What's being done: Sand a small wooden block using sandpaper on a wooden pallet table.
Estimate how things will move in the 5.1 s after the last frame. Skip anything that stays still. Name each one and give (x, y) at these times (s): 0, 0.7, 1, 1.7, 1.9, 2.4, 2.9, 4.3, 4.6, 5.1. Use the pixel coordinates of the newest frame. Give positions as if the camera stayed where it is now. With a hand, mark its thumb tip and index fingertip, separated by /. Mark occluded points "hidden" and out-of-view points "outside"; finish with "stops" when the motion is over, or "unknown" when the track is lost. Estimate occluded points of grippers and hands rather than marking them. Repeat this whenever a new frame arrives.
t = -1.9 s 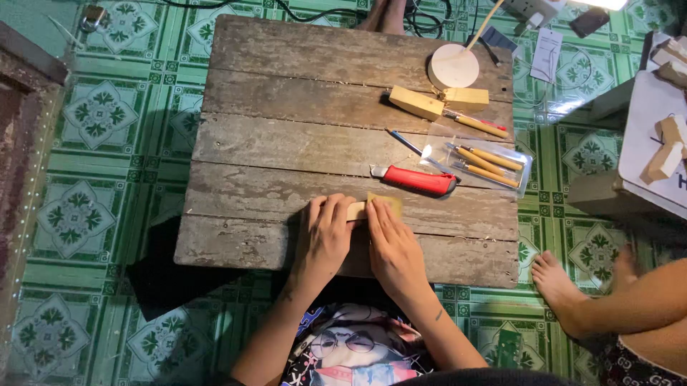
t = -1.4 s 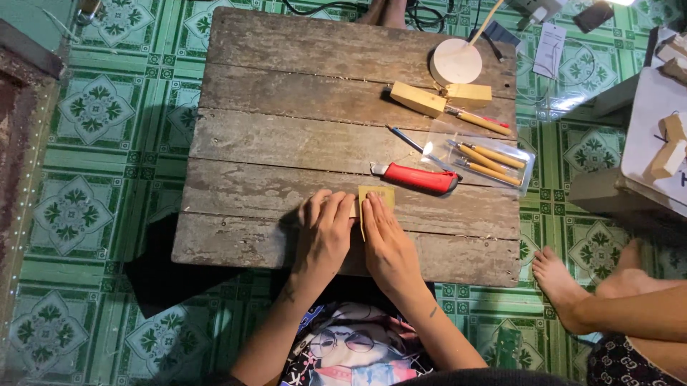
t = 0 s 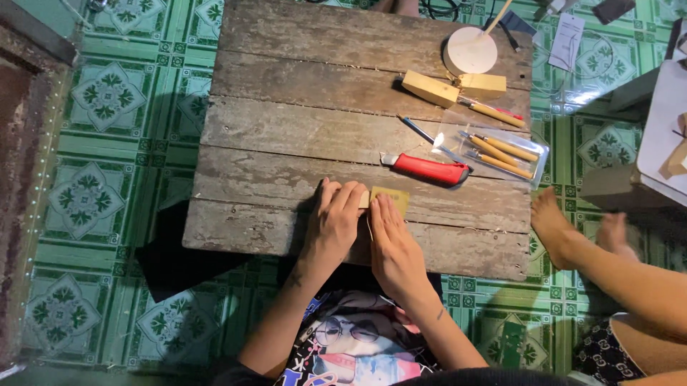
right hand: (379, 240)/(373, 203) (379, 241)/(374, 203) (380, 240)/(373, 203) (371, 225)/(371, 191) (372, 229)/(373, 196) (366, 214)/(371, 184) (369, 235)/(373, 202) (367, 222)/(371, 191) (365, 216)/(370, 186) (368, 235)/(375, 202)

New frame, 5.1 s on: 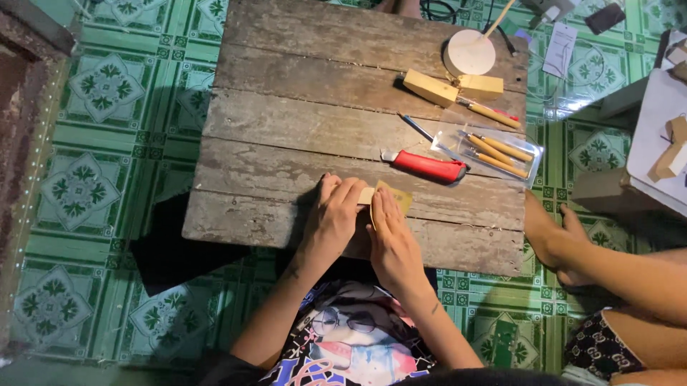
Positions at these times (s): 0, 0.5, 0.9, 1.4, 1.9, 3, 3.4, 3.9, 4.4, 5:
small pale wooden block with angled end: (353, 195) (356, 195) (359, 194) (348, 182) (295, 136) (349, 188) (360, 189) (352, 187) (352, 185) (344, 189)
sandpaper piece, black with yellow back: (392, 202) (399, 213) (434, 208) (432, 211) (428, 213) (430, 210) (427, 212) (436, 197) (389, 189) (375, 184)
left hand: (361, 206)/(364, 187) (361, 207)/(364, 188) (362, 211)/(365, 187) (351, 200)/(345, 184) (294, 149)/(296, 133) (344, 214)/(340, 185) (357, 217)/(351, 187) (359, 206)/(355, 183) (354, 202)/(359, 180) (345, 205)/(356, 182)
right hand: (368, 226)/(375, 194) (386, 239)/(384, 207) (455, 217)/(438, 203) (453, 220)/(434, 208) (449, 222)/(428, 208) (453, 222)/(437, 208) (455, 228)/(441, 216) (453, 214)/(443, 195) (395, 205)/(384, 180) (365, 210)/(362, 179)

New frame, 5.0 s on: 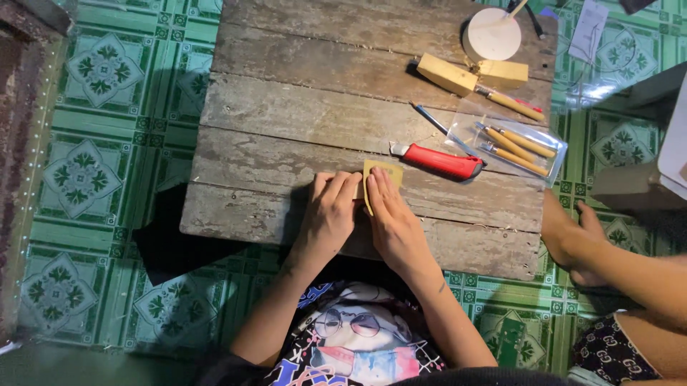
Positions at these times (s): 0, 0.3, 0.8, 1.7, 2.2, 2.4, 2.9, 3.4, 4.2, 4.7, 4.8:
small pale wooden block with angled end: (349, 190) (350, 192) (351, 193) (358, 194) stops
sandpaper piece, black with yellow back: (382, 182) (383, 186) (384, 186) (399, 211) (428, 184) (441, 193) (384, 205) (358, 182) (366, 195) (407, 207) (412, 205)
rectangular yellowish wooden block: (447, 75) (447, 75) (447, 75) (447, 75) (447, 75) (447, 75) (447, 75) (441, 72) (420, 198) (418, 201) (424, 199)
left hand: (350, 204)/(362, 179) (352, 206)/(362, 180) (352, 204)/(363, 182) (358, 207)/(365, 184) (454, 280)/(465, 219) (420, 205)/(386, 132) (402, 199)/(405, 181) (359, 173)/(355, 180) (346, 173)/(365, 162) (434, 252)/(430, 209) (435, 264)/(435, 201)
right hand: (371, 209)/(368, 177) (371, 212)/(371, 182) (370, 213)/(371, 181) (416, 218)/(403, 221) (463, 192)/(439, 197) (477, 203)/(456, 197) (411, 211)/(393, 187) (447, 98)/(452, 59) (411, 209)/(434, 158) (423, 212)/(431, 172) (424, 213)/(438, 172)

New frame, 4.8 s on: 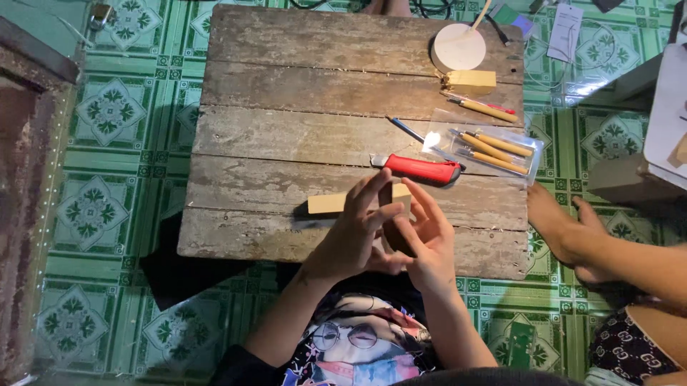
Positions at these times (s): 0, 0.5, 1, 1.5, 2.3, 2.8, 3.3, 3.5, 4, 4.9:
sandpaper piece, black with yellow back: (386, 210) (378, 202) (393, 212) (382, 214) (394, 212) (391, 223) (388, 224) (386, 218) (381, 201) (371, 206)
rectangular yellowish wooden block: (399, 204) (402, 205) (398, 212) (385, 212) (391, 209) (392, 218) (385, 219) (377, 207) (385, 197) (373, 201)
left hand: (412, 265)/(404, 205) (353, 214)/(390, 178) (385, 228)/(386, 196) (386, 231)/(376, 188) (386, 227)/(389, 182) (404, 237)/(394, 200) (396, 232)/(388, 202) (386, 220)/(378, 195) (352, 197)/(351, 168) (347, 217)/(350, 191)
right hand: (400, 217)/(410, 178) (395, 221)/(420, 188) (389, 229)/(414, 221) (379, 236)/(397, 218) (383, 229)/(407, 215) (392, 231)/(399, 226) (390, 234)/(395, 224) (376, 232)/(390, 209) (384, 212)/(385, 188) (363, 215)/(366, 191)

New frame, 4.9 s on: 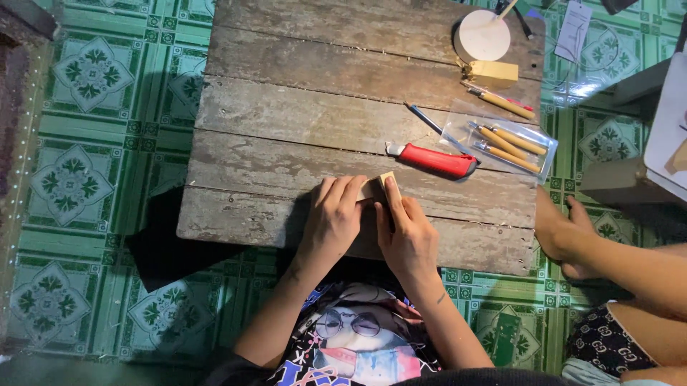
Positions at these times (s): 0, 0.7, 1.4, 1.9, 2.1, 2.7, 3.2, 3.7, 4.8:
sandpaper piece, black with yellow back: (389, 197) (386, 190) (382, 182) (384, 189) (383, 188) (386, 188) (388, 194) (386, 191) (415, 210)
rectangular yellowish wooden block: (392, 192) (389, 187) (387, 179) (389, 186) (389, 186) (391, 186) (393, 192) (390, 189) (422, 207)
right hand: (379, 205)/(385, 181) (377, 200)/(382, 175) (375, 190)/(379, 164) (376, 201)/(381, 176) (378, 200)/(383, 173) (378, 199)/(385, 173) (379, 202)/(387, 176) (378, 201)/(383, 176) (417, 220)/(423, 197)

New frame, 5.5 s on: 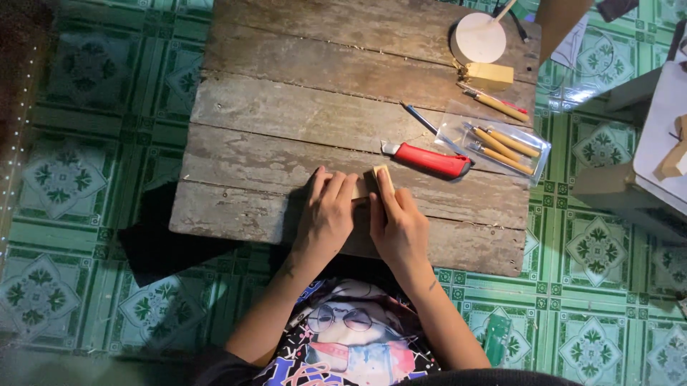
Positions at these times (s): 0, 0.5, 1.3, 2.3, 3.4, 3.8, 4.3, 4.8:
small pale wooden block with angled end: (352, 189) (348, 189) (349, 190) (349, 191) (350, 193) (355, 202) (331, 163) (318, 159)
sandpaper piece, black with yellow back: (380, 187) (377, 182) (377, 186) (385, 179) (403, 213) (424, 211) (419, 210) (417, 210)
rectangular yellowish wooden block: (384, 183) (381, 180) (381, 183) (391, 177) (410, 209) (428, 205) (424, 206) (423, 206)
left hand: (352, 200)/(357, 180) (348, 196)/(355, 181) (347, 198)/(355, 182) (358, 203)/(355, 183) (359, 207)/(355, 187) (363, 211)/(356, 195) (341, 177)/(331, 157) (310, 172)/(323, 145)
right hand: (375, 195)/(379, 170) (370, 193)/(374, 166) (369, 196)/(373, 171) (381, 186)/(387, 160) (411, 219)/(413, 194) (433, 218)/(435, 194) (425, 222)/(428, 197) (423, 222)/(428, 197)

